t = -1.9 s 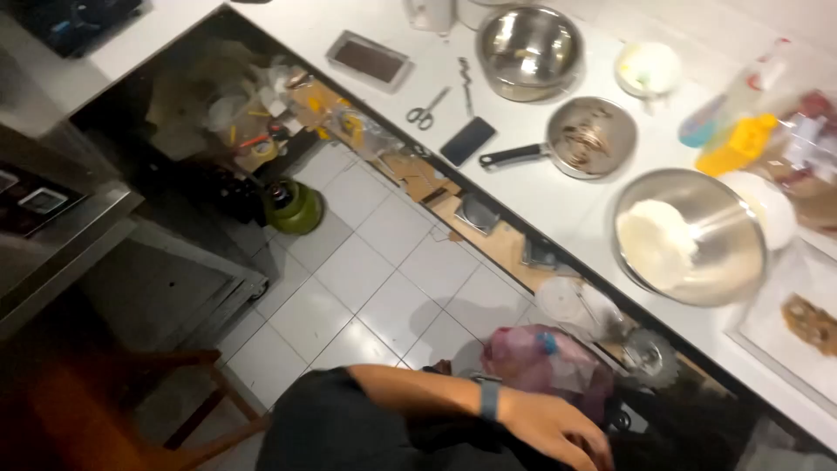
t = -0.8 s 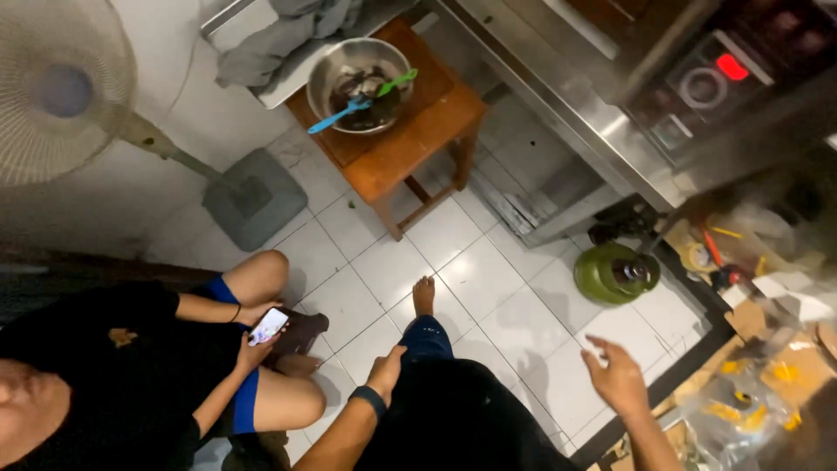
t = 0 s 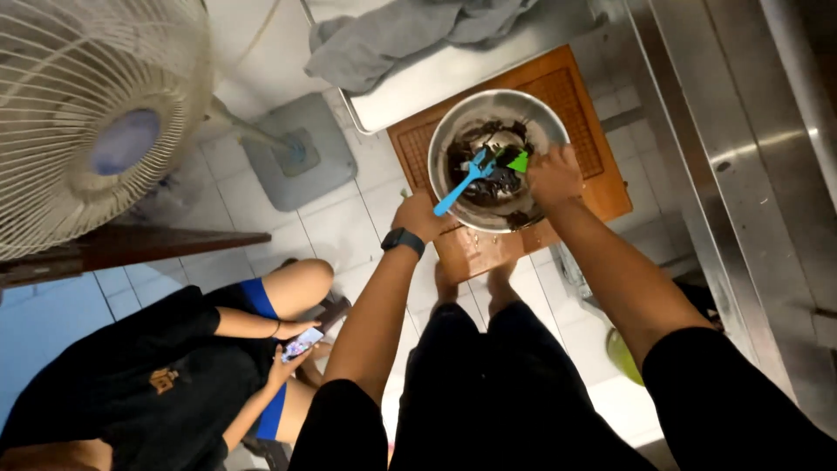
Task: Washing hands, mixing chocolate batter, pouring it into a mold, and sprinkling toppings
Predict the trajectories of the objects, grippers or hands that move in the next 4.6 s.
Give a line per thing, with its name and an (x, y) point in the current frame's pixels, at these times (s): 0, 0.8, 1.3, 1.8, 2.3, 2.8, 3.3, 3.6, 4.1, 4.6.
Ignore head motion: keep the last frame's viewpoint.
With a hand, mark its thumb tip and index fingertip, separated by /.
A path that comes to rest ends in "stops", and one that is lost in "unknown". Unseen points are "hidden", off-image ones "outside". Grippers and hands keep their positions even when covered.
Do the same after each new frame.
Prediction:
green spatula: (519, 162) (515, 174) (486, 193) (513, 184) (523, 200) outside outside outside outside outside
left hand: (456, 219)/(431, 217) (435, 183)/(424, 185) (432, 187)/(423, 175) (433, 188)/(423, 179) (430, 198)/(416, 178) (549, 291)/(546, 265) outside outside outside outside
right hand: (534, 168)/(538, 166) (523, 165)/(533, 179) (504, 185)/(504, 190) (532, 188)/(526, 179) (539, 214)/(532, 206) outside/(807, 460) outside outside outside outside

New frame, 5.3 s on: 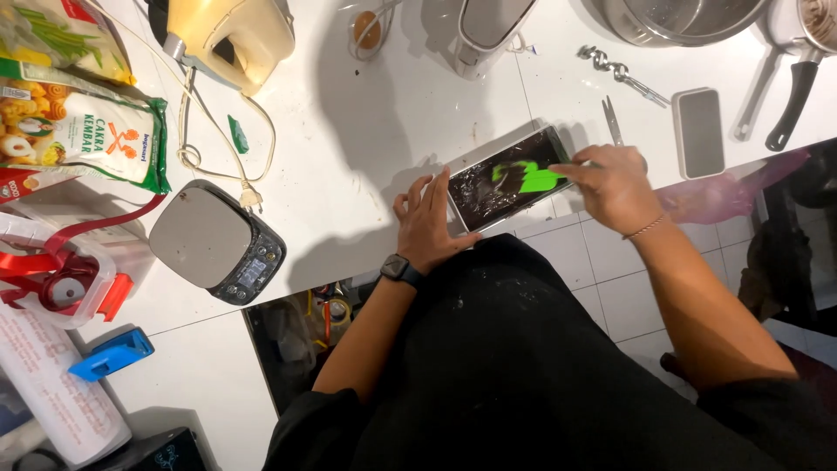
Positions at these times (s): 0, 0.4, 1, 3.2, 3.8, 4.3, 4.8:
green spatula: (539, 178) (553, 173) (569, 175) (597, 184) (571, 192) (533, 180) (532, 161)
right hand: (568, 178)/(552, 177) (589, 173)/(571, 170) (604, 174)/(589, 170) (627, 180)/(614, 174) (602, 197)/(590, 189) (558, 206)/(559, 200) (558, 190)/(552, 193)

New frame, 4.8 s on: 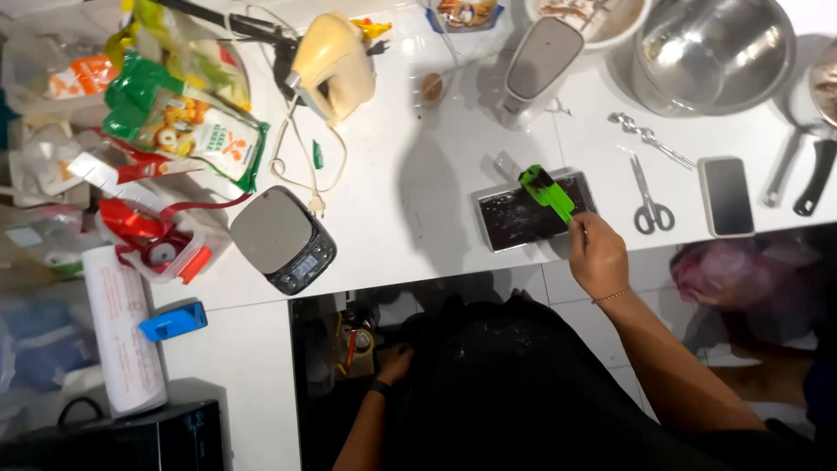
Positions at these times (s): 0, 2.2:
left hand: (414, 347)/(413, 341) outside
right hand: (577, 224)/(572, 228) outside

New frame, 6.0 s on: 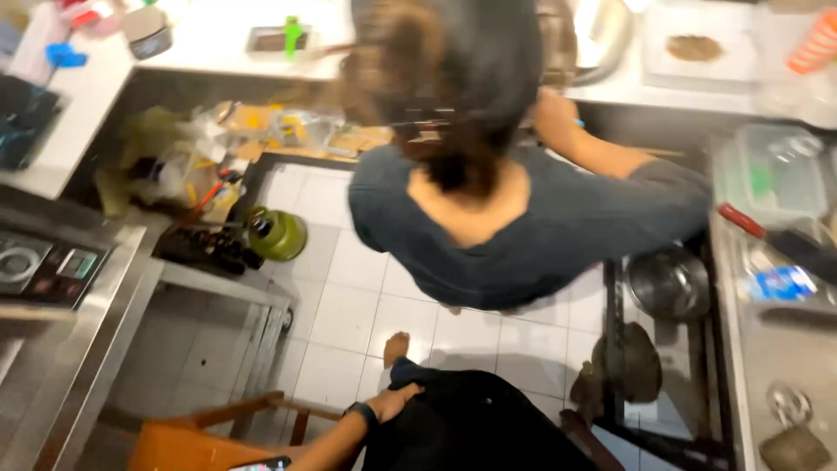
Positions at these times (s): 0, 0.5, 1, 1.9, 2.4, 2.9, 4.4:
round aluminium cake tin: hidden hidden (432, 333) (300, 55) outside outside outside
left hand: (422, 386)/(404, 397) (341, 330)/(335, 345) (263, 221)/(270, 234) (278, 49)/(299, 57) outside outside outside

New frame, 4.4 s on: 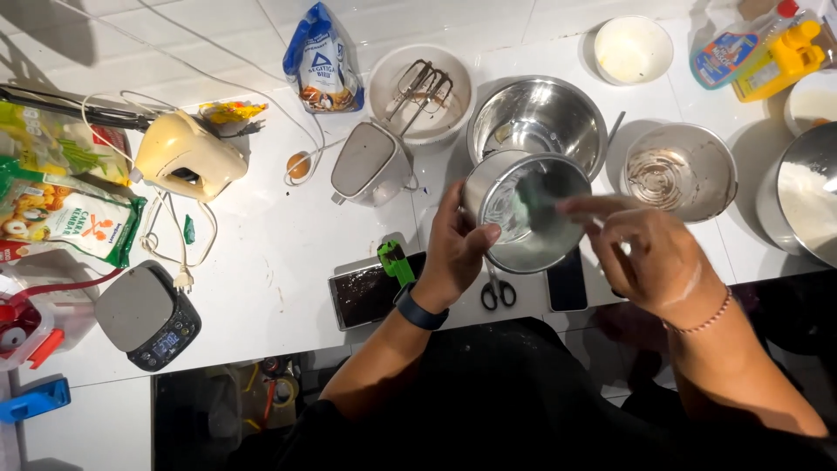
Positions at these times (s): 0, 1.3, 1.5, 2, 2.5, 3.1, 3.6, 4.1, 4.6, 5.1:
round aluminium cake tin: (527, 211) (544, 199) (538, 198) (522, 213) (520, 259) (511, 245) (527, 245) (518, 268) (535, 274) (527, 252)
mint pastry brush with clear handle: (556, 204) (606, 247) (591, 247) (553, 233) (579, 260) (568, 260) (566, 231) (553, 228) (543, 253) (634, 266)
left hand: (498, 227)/(491, 182) (538, 266)/(485, 171) (535, 268)/(483, 179) (506, 236)/(476, 167) (500, 261)/(520, 210) (482, 237)/(512, 241) (484, 211)/(539, 236) (465, 227)/(548, 261) (479, 227)/(554, 263) (461, 243)/(466, 270)
right hand: (592, 231)/(611, 245) (580, 253)/(609, 258) (608, 251)/(637, 253) (569, 236)/(594, 236) (581, 253)/(597, 248) (593, 252)/(597, 250) (604, 253)/(592, 258) (620, 284)/(599, 277) (615, 326)/(584, 303) (645, 273)/(635, 266)

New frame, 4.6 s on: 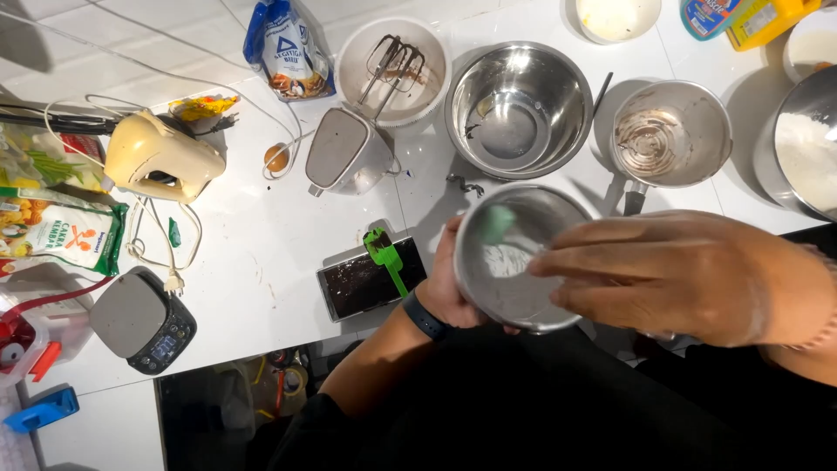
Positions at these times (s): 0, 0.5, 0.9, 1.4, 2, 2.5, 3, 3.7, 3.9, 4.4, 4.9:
steel mixing bowl with chocolate batter: (816, 330) (816, 330) (816, 330) (816, 330) (816, 330) (816, 330) (816, 330) (718, 328) (660, 324) (464, 327) (398, 312)
blue spatula: hidden hidden hidden hidden hidden hidden (819, 341) (789, 329) (757, 332) (522, 292) (446, 297)
round aluminium cake tin: (526, 258) (519, 233) (541, 210) (487, 257) (515, 270) (498, 275) (471, 246) (471, 246) (471, 246) hidden hidden
mint pastry brush with clear handle: (521, 241) (619, 247) (626, 181) (647, 3) hidden hidden hidden hidden hidden hidden hidden
left hand: (464, 213)/(545, 244) (450, 230)/(458, 257) (480, 208)/(510, 171) (445, 266)/(469, 252) (470, 258)/(490, 276) (449, 359)/(449, 334) (593, 445)/(583, 380) (634, 362)/(623, 302) (564, 360)/(539, 290) (411, 382)/(379, 314) (360, 379)/(324, 315)
right hand: (598, 314)/(566, 291) (632, 253)/(621, 247) (680, 176)/(649, 193) outside (512, 329)/(505, 229) (475, 307)/(505, 250) (834, 327)/outside (763, 331)/(768, 338) (790, 360)/(770, 322) (550, 352)/(533, 307) (468, 336)/(451, 311)

